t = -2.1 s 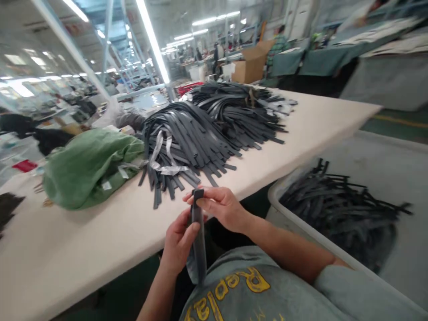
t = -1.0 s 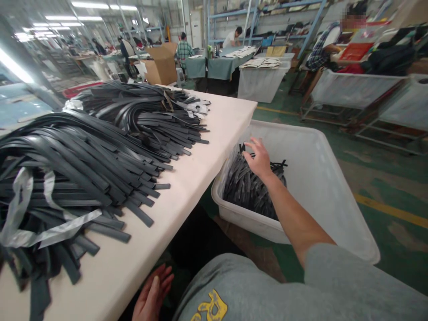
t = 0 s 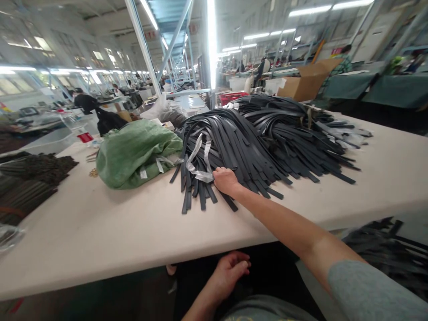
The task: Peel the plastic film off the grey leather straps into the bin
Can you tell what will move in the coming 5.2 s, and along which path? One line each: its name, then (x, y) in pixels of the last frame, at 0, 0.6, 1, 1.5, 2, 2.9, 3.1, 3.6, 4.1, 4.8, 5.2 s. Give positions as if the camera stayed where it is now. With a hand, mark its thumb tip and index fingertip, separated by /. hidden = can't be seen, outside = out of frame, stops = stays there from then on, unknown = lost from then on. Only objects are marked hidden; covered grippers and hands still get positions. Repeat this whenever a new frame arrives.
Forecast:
grey leather strap: hidden hidden hidden hidden hidden (259, 242) (255, 245) (238, 278) (196, 282) (181, 293) (181, 300)
clear plastic film sleeve: (203, 176) (213, 189) (226, 198) hidden hidden (153, 275) (146, 284) (129, 298) (130, 307) (147, 302) (158, 296)
left hand: (248, 261)/(250, 258) (218, 231)/(223, 227) (232, 239)/(235, 240) unknown
right hand: (212, 180)/(214, 178) (217, 218)/(217, 227) (227, 236)/(234, 251) (235, 164)/(226, 163) (226, 160)/(225, 163) (193, 272)/(193, 272) (199, 290)/(184, 277) (189, 292)/(174, 276) (184, 292)/(171, 279) (191, 313)/(174, 304) (211, 307)/outside

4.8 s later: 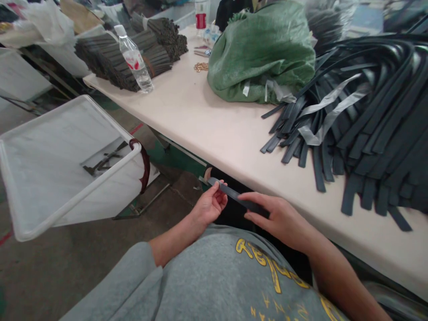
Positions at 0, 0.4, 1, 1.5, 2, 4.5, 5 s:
grey leather strap: (237, 197) (243, 201) (228, 199) (222, 230) (268, 250) hidden hidden
clear plastic film sleeve: (213, 182) (219, 185) (224, 194) (214, 221) (266, 244) hidden hidden
left hand: (218, 183)/(221, 182) (222, 186)/(225, 185) (208, 179)/(223, 183) (199, 167)/(206, 168) (273, 211)/(279, 206) (359, 176)/(335, 177) (307, 136)/(306, 138)
right hand: (246, 212)/(235, 198) (293, 228)/(272, 225) (255, 207)/(245, 212) (288, 204)/(273, 208) (378, 187)/(350, 182) (416, 230)/(419, 218) (408, 228)/(412, 217)

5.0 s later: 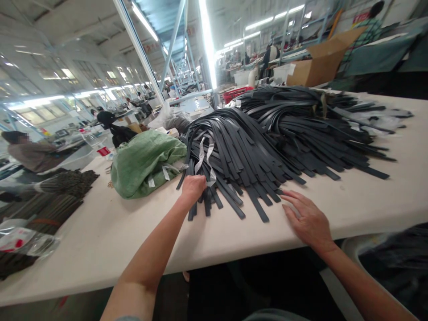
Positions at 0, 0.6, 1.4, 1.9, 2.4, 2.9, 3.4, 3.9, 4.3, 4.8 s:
grey leather strap: hidden hidden hidden hidden (225, 158) (255, 242) (248, 242) (229, 282) (204, 290) (193, 301)
clear plastic film sleeve: (209, 163) (223, 185) (239, 208) (219, 229) (199, 251) (179, 272) (162, 287) (150, 300) (163, 298) (173, 290)
left hand: (205, 186)/(204, 188) (239, 249)/(238, 246) (219, 276)/(220, 287) unknown
right hand: (284, 204)/(280, 195) (231, 235)/(223, 243) (232, 235)/(234, 239) (224, 165)/(219, 167) (218, 180)/(217, 180) (207, 281)/(196, 267) (214, 289)/(197, 272) (203, 292)/(188, 277) (203, 292)/(188, 276) outside

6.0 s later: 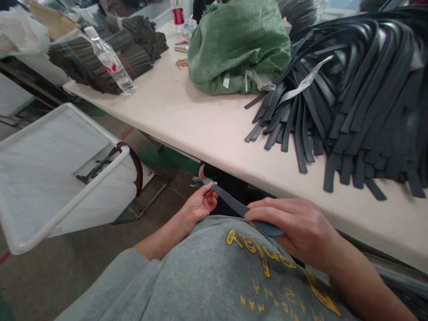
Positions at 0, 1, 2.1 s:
grey leather strap: (227, 199) (205, 196) (327, 230)
clear plastic film sleeve: (206, 182) (195, 190) (320, 241)
left hand: (211, 184)/(214, 184) (165, 165)/(168, 159) (310, 223)/(300, 219)
right hand: (266, 220)/(248, 222) (243, 211)/(239, 221) (415, 222)/(375, 211)

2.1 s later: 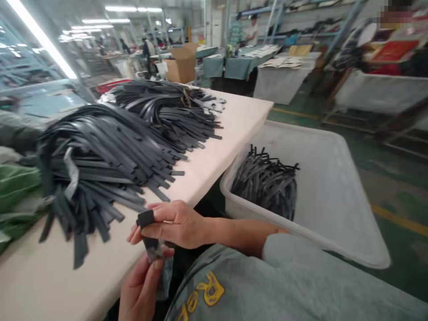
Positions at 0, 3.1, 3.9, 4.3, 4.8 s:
grey leather strap: hidden (159, 239) (191, 196) (190, 197) (148, 260)
clear plastic film sleeve: (72, 174) (72, 174) (71, 172) (52, 184) (90, 210)
left hand: (163, 259)/(169, 252) (154, 212)/(164, 210) (77, 192)/(74, 193) (56, 204)/(60, 210) (125, 263)/(132, 253)
right hand: (141, 232)/(133, 245) (201, 218)/(191, 212) (180, 167)/(178, 172) (179, 168)/(177, 173) (105, 242)/(106, 260)

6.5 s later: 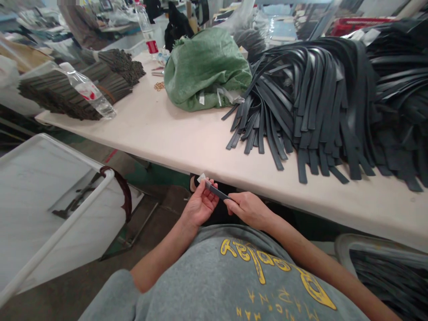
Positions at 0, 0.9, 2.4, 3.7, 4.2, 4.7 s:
grey leather strap: (227, 199) (222, 193) (227, 201) (224, 208) (208, 202) (200, 222)
clear plastic film sleeve: (202, 178) (183, 187) (197, 189) (201, 197) (197, 199) (187, 217)
left hand: (205, 180)/(207, 181) (204, 189)/(206, 188) (202, 188)/(204, 187) (208, 196)/(211, 196) (189, 190)/(199, 186) (173, 177)/(176, 173)
right hand: (224, 200)/(229, 214) (223, 192)/(215, 181) (245, 204)/(233, 210) (241, 217)/(227, 222) (226, 208)/(220, 212) (237, 193)/(229, 196)

